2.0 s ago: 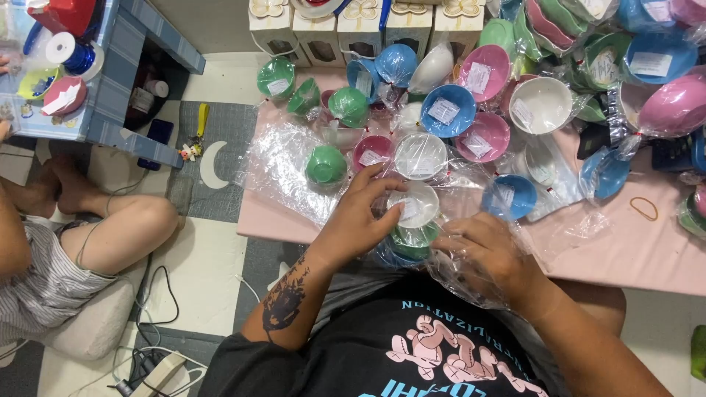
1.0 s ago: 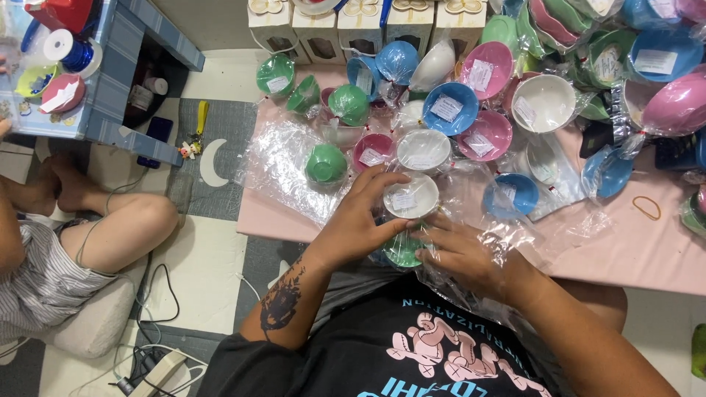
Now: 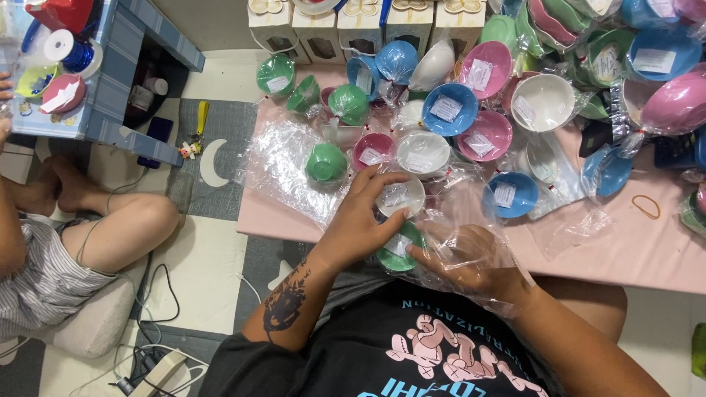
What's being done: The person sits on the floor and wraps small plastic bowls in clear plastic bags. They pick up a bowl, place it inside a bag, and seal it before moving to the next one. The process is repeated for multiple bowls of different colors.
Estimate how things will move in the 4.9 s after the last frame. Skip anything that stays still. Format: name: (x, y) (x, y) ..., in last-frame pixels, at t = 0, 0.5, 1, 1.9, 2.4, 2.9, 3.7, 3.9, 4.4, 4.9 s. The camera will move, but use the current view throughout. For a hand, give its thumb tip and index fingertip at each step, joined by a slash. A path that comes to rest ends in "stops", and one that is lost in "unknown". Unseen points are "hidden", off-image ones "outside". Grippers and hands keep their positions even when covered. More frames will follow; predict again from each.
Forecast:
left hand: (406, 215)/(407, 177) (403, 211)/(408, 177) (403, 215)/(410, 178) (397, 214)/(391, 171) (399, 217)/(392, 179) (397, 212)/(393, 170) (395, 207)/(390, 164) (394, 208)/(390, 165) (393, 205)/(387, 163) (389, 206)/(385, 161)
right hand: (440, 256)/(413, 246) (416, 261)/(425, 257) (427, 250)/(401, 249) (493, 198)/(444, 204) (481, 186)/(439, 186) (475, 212)/(443, 193) (441, 238)/(433, 191) (444, 267)/(439, 210) (442, 254)/(434, 234) (426, 247)/(432, 236)

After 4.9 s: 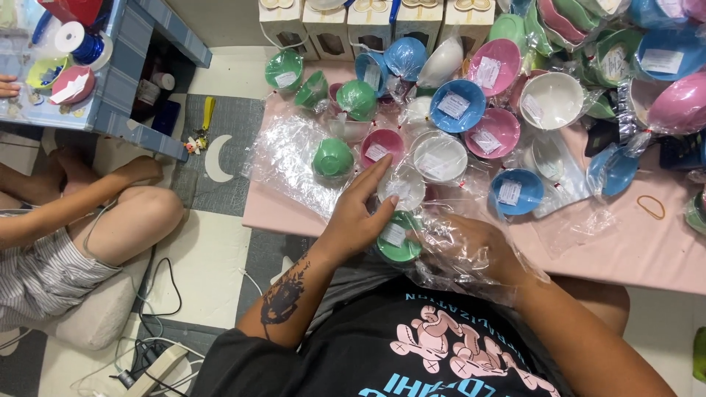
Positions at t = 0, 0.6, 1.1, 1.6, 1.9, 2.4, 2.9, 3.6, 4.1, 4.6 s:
large clear plastic bag: (458, 237) (453, 239) (451, 235) (452, 234) (457, 241) (460, 244) (464, 238) (464, 238) (465, 238) (469, 247)
small wrapped white bowl: (403, 189) (402, 187) (409, 186) hidden hidden hidden hidden (477, 232) (472, 231) (484, 227)
small wrapped green bowl: (400, 237) (402, 230) (400, 227) (401, 232) (406, 237) (414, 240) stops
left hand: (394, 200)/(391, 156) (398, 226)/(388, 177) (383, 221)/(396, 181) (388, 230)/(401, 180) (389, 242)/(408, 178) (407, 228)/(421, 173) (410, 230)/(424, 176) (409, 227)/(419, 177) (408, 227)/(420, 171) (410, 213)/(423, 185)
right hand: (429, 243)/(436, 232) (427, 259)/(428, 243) (427, 249)/(414, 211) (425, 232)/(414, 202) (429, 216)/(412, 204) (444, 228)/(440, 215) (432, 194)/(443, 189) (475, 261)/(481, 248) (501, 260)/(482, 244) (501, 256)/(499, 242)

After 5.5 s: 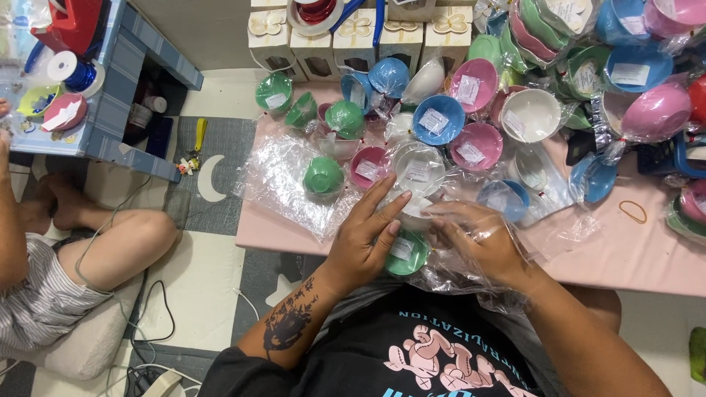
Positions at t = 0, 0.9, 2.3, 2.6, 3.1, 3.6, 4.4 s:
small wrapped white bowl: (417, 211) (405, 203) (390, 214) stops
left hand: (396, 222)/(411, 193) (394, 235)/(414, 194) (394, 254)/(381, 201) (393, 248)/(386, 201) (400, 259)/(381, 200) (366, 249)/(370, 239) (359, 264)/(362, 226)
right hand: (440, 215)/(425, 205) (443, 235)/(418, 211) (415, 257)/(424, 237) (407, 247)/(421, 233) (396, 266)/(421, 247) (407, 257)/(422, 248) (417, 253)/(423, 241)

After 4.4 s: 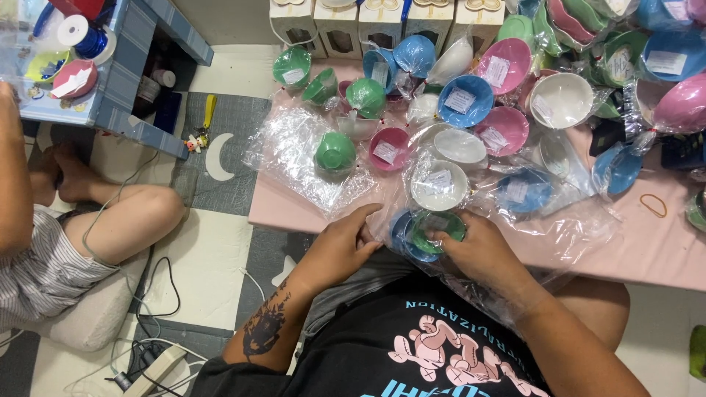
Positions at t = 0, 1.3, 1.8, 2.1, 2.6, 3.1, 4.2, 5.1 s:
large clear plastic bag: (474, 218) (463, 240) (465, 239) (464, 235) (464, 234) (461, 243) stops
small wrapped green bowl: (437, 230) (407, 233) stops
left hand: (375, 246)/(378, 208) (401, 228)/(376, 184) (407, 230)/(379, 180) (405, 230)/(383, 183) (402, 224)/(382, 181) (406, 229)/(402, 169) (400, 223)/(416, 179) (399, 222)/(414, 175)
right hand: (434, 238)/(439, 226) (434, 257)/(436, 238) (440, 254)/(434, 241) (439, 253)/(433, 240) (436, 249)/(426, 234) (436, 261)/(427, 232) (456, 207)/(453, 205) (454, 228)/(450, 217)

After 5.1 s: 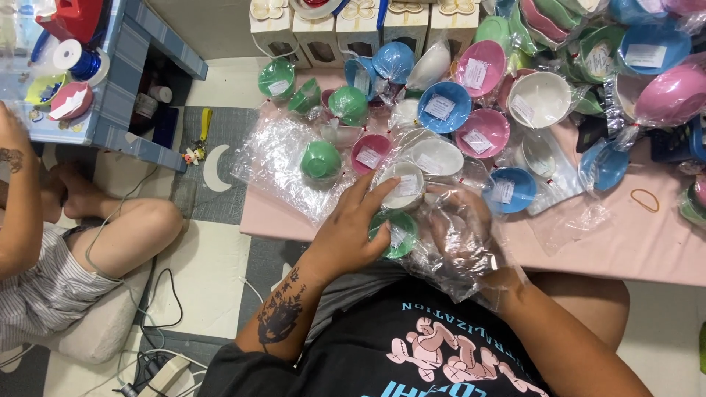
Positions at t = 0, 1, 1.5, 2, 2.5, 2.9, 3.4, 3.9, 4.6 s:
large clear plastic bag: (452, 243) (455, 249) (463, 242) (456, 235) (463, 235) (480, 231) (477, 238) (461, 244) (466, 256)
small wrapped white bowl: (399, 185) (400, 185) (414, 192) (412, 192) (412, 194) (414, 196) stops
small wrapped green bowl: (394, 234) (403, 237) (422, 254) stops
small wrapped blue bowl: (510, 190) (510, 190) (510, 190) (510, 190) (510, 190) (513, 193) (541, 198) (554, 283) (492, 210)
small wrapped white bowl: (437, 157) (437, 157) (443, 156) (420, 148) (421, 150) (425, 153) (429, 153) stops
left hand: (386, 226)/(398, 179) (410, 209)/(403, 180) (408, 208)/(427, 147) (409, 212)/(437, 155) (409, 205)/(420, 147) (411, 205)/(425, 149) (411, 205)/(428, 151) (413, 206)/(429, 152) (416, 212)/(442, 171)
right hand: (452, 229)/(448, 218) (457, 218)/(461, 191) (453, 198)/(469, 190) (454, 194)/(451, 168) (474, 231)/(463, 205) (557, 216)/(549, 190) (560, 220)/(562, 211) (565, 294)/(556, 295) (501, 214)/(517, 199)

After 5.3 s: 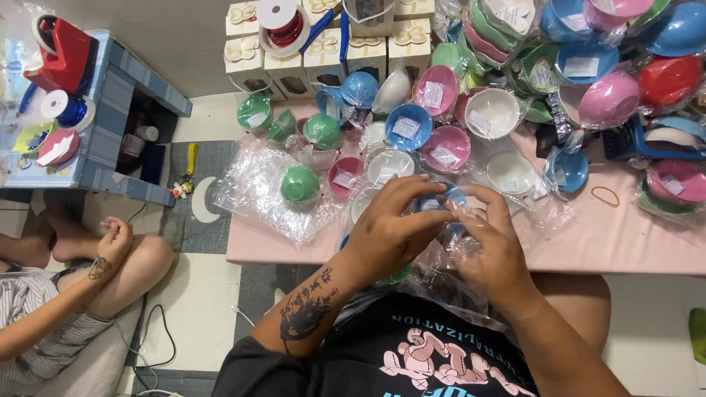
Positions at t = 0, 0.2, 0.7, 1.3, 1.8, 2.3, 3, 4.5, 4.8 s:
large clear plastic bag: (436, 265) (436, 265) (436, 265) (436, 265) (436, 265) (437, 257) (437, 250) (431, 242) (429, 242)
small wrapped blue bowl: (441, 205) (446, 192) (441, 185) (441, 182) (430, 177) (436, 179) (423, 180) (396, 170) (395, 171)
left hand: (444, 221)/(454, 216) (446, 221)/(458, 214) (447, 221)/(452, 224) (453, 226)/(460, 228) (446, 233)/(452, 219) (389, 195)/(391, 176) (411, 190)/(411, 179) (391, 189)/(371, 150) (392, 191)/(375, 149)
right hand: (452, 241)/(446, 205) (459, 220)/(449, 199) (455, 209)/(463, 204) (460, 203)/(457, 192) (445, 203)/(454, 172) (461, 199)/(454, 176) (433, 220)/(451, 179) (423, 198)/(419, 183) (413, 204)/(410, 186)

